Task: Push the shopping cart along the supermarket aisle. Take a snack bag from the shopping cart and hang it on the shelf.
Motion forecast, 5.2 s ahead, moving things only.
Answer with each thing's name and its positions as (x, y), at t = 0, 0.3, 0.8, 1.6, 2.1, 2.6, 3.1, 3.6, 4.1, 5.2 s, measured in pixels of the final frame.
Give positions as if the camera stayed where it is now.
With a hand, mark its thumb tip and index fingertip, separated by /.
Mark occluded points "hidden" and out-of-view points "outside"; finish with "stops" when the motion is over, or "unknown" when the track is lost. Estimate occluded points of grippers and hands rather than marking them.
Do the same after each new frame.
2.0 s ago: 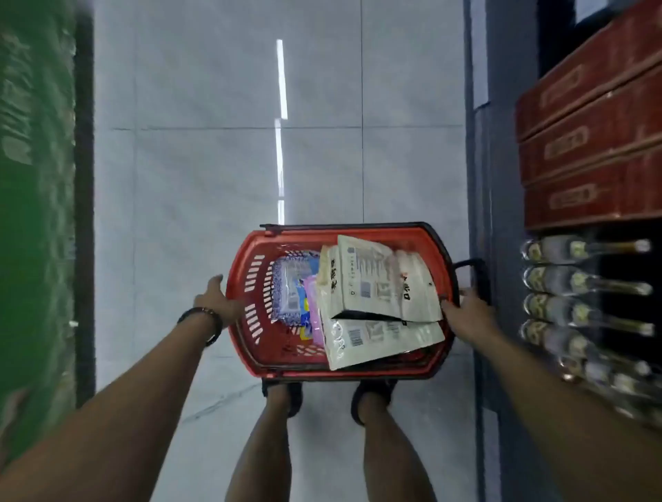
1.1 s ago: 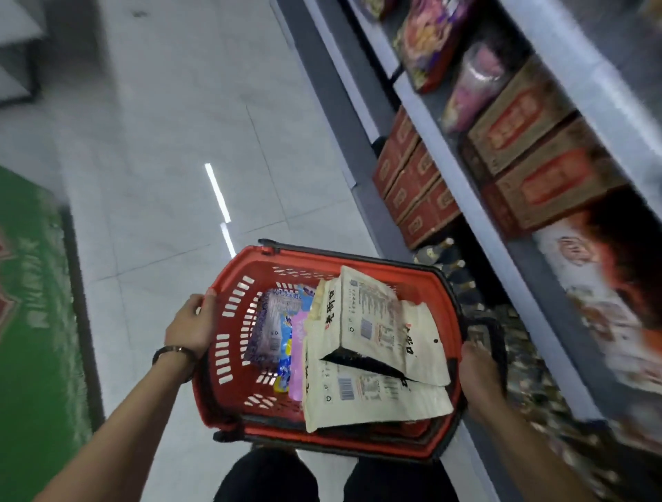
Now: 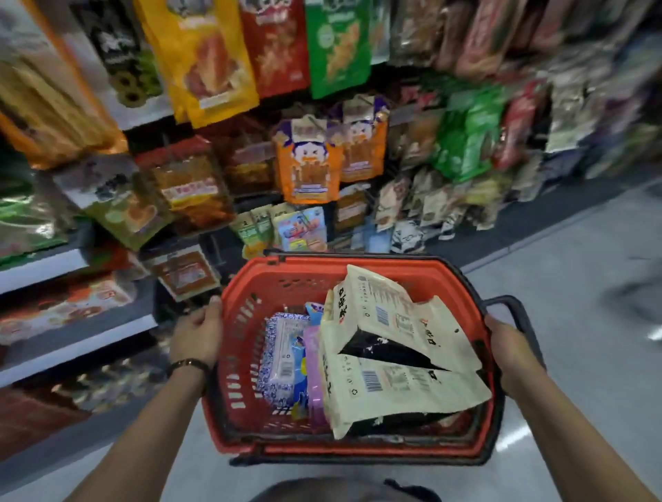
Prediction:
red shopping basket: (350, 358) (512, 315) outside outside outside outside outside outside (651, 183) (657, 187)
white snack bag with black sides: (398, 323) (556, 303) outside outside outside outside outside outside (642, 187) (645, 190)
white snack bag with black sides: (401, 387) (604, 335) outside outside outside outside outside outside outside outside
left hand: (216, 292)/(225, 313) (390, 228)/(377, 244) (565, 165)/(555, 191) outside/(658, 149) outside/(658, 128) (661, 111)/(656, 122) (645, 129)/(645, 141) (649, 154)/(652, 163) (611, 199)/(610, 209) (643, 201)/(639, 203)
right hand: (484, 316)/(465, 327) (653, 323)/(620, 333) outside outside outside outside outside outside (656, 179)/(661, 183) (653, 190)/(652, 193)

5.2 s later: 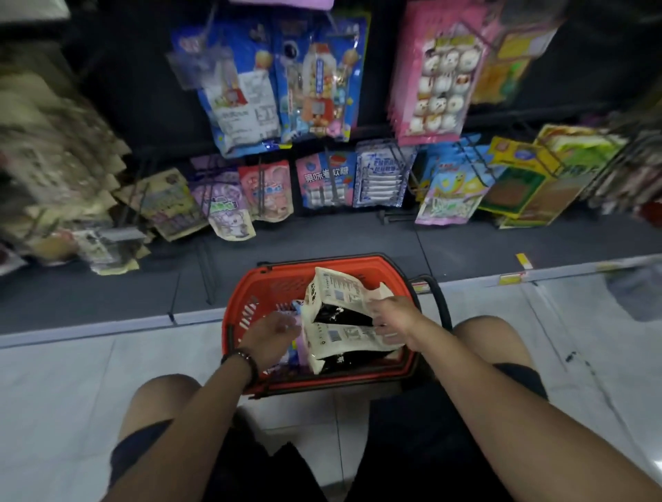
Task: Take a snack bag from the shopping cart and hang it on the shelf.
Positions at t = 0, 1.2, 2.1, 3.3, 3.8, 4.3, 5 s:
white snack bag with black sides: (350, 298) (346, 295) (310, 152) (96, 43) (5, 22) outside outside
left hand: (297, 330)/(299, 330) (343, 308)/(334, 309) (221, 82)/(237, 82) outside outside outside outside
right hand: (363, 307)/(370, 313) (366, 288)/(359, 301) (339, 52)/(325, 92) outside outside outside outside

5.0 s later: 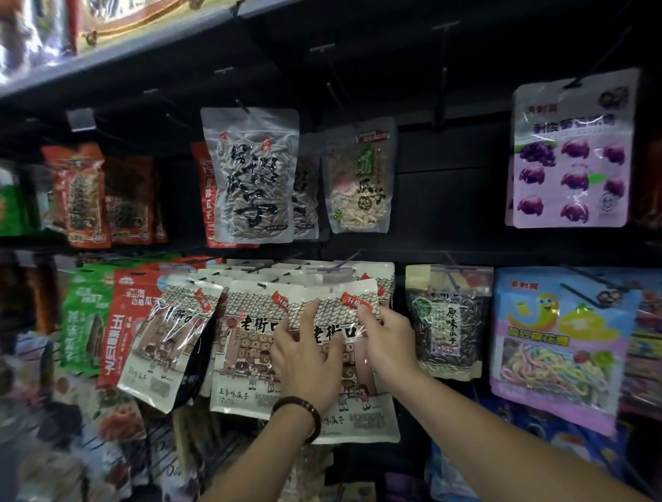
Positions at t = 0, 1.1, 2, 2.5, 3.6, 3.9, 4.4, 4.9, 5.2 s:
white snack bag with black sides: (341, 362) (342, 358) (337, 335) stops
left hand: (340, 333)/(318, 301) (341, 323)/(328, 295) outside outside outside outside outside outside outside
right hand: (361, 304)/(370, 334) (368, 298)/(372, 329) outside outside outside outside outside outside outside

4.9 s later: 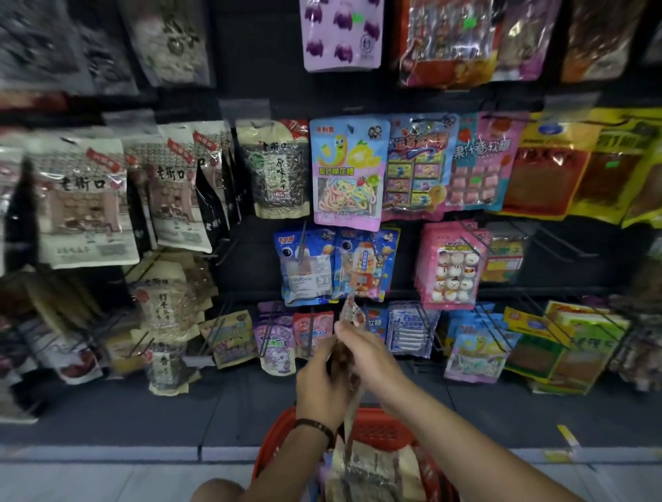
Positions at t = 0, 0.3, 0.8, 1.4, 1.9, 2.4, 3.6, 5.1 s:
white snack bag with black sides: (350, 352) (326, 347) (236, 291) (150, 213) (144, 194) (157, 197) hidden (165, 199)
cream-edged clear sunflower seed bag: (367, 493) hidden hidden hidden hidden hidden outside (387, 424)
left hand: (347, 364)/(348, 343) (302, 314)/(307, 342) (196, 237)/(203, 238) (138, 189)/(108, 162) (177, 204)/(149, 163) (191, 213)/(165, 173) (350, 474)/(335, 464) (360, 445)/(336, 442)
right hand: (330, 318)/(321, 330) (347, 293)/(362, 281) (263, 235)/(278, 255) (178, 157)/(194, 177) (173, 138)/(183, 163) (176, 145)/(191, 171) (397, 483)/(398, 495) (406, 424)/(395, 437)

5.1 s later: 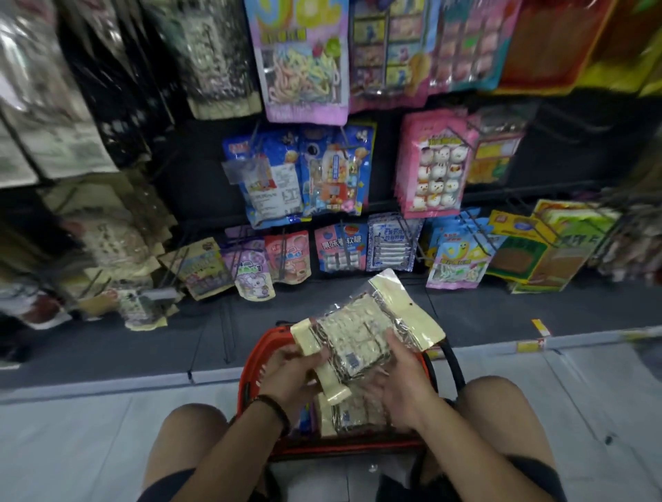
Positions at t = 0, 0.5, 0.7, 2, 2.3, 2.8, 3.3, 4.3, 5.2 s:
cream-edged clear sunflower seed bag: (364, 334) (366, 270) (319, 254) (158, 69) (165, 65) (169, 64) (181, 66) (171, 33) (171, 33)
cream-edged clear sunflower seed bag: (357, 416) (357, 416) (357, 416) hidden hidden hidden hidden (358, 401) (368, 395)
left hand: (334, 358)/(313, 357) (358, 346)/(328, 284) (330, 295)/(314, 257) (182, 103)/outside (189, 96)/outside (194, 95)/outside (202, 96)/outside (344, 405)/(324, 409) (364, 386)/(344, 396)
right hand: (382, 333)/(372, 346) (364, 274)/(372, 300) (306, 278)/(315, 264) (154, 6)/(183, 47) outside/(187, 42) outside/(200, 46) outside/(202, 42) (363, 398)/(372, 406) (375, 401)/(377, 402)

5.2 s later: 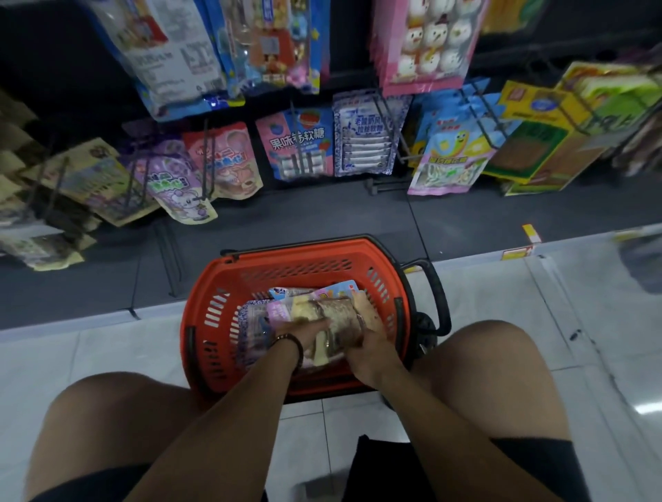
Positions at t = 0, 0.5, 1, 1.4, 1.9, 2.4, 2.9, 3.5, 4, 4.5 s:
cream-edged clear sunflower seed bag: (337, 326) (318, 303) (289, 222) (214, 91) outside hidden hidden hidden outside outside
left hand: (332, 321)/(310, 329) (302, 325)/(286, 326) (251, 298)/(186, 257) (245, 234)/(157, 118) outside unknown
right hand: (343, 343)/(346, 340) (344, 331)/(349, 342) (286, 227)/(313, 231) (183, 166)/(210, 123) outside unknown

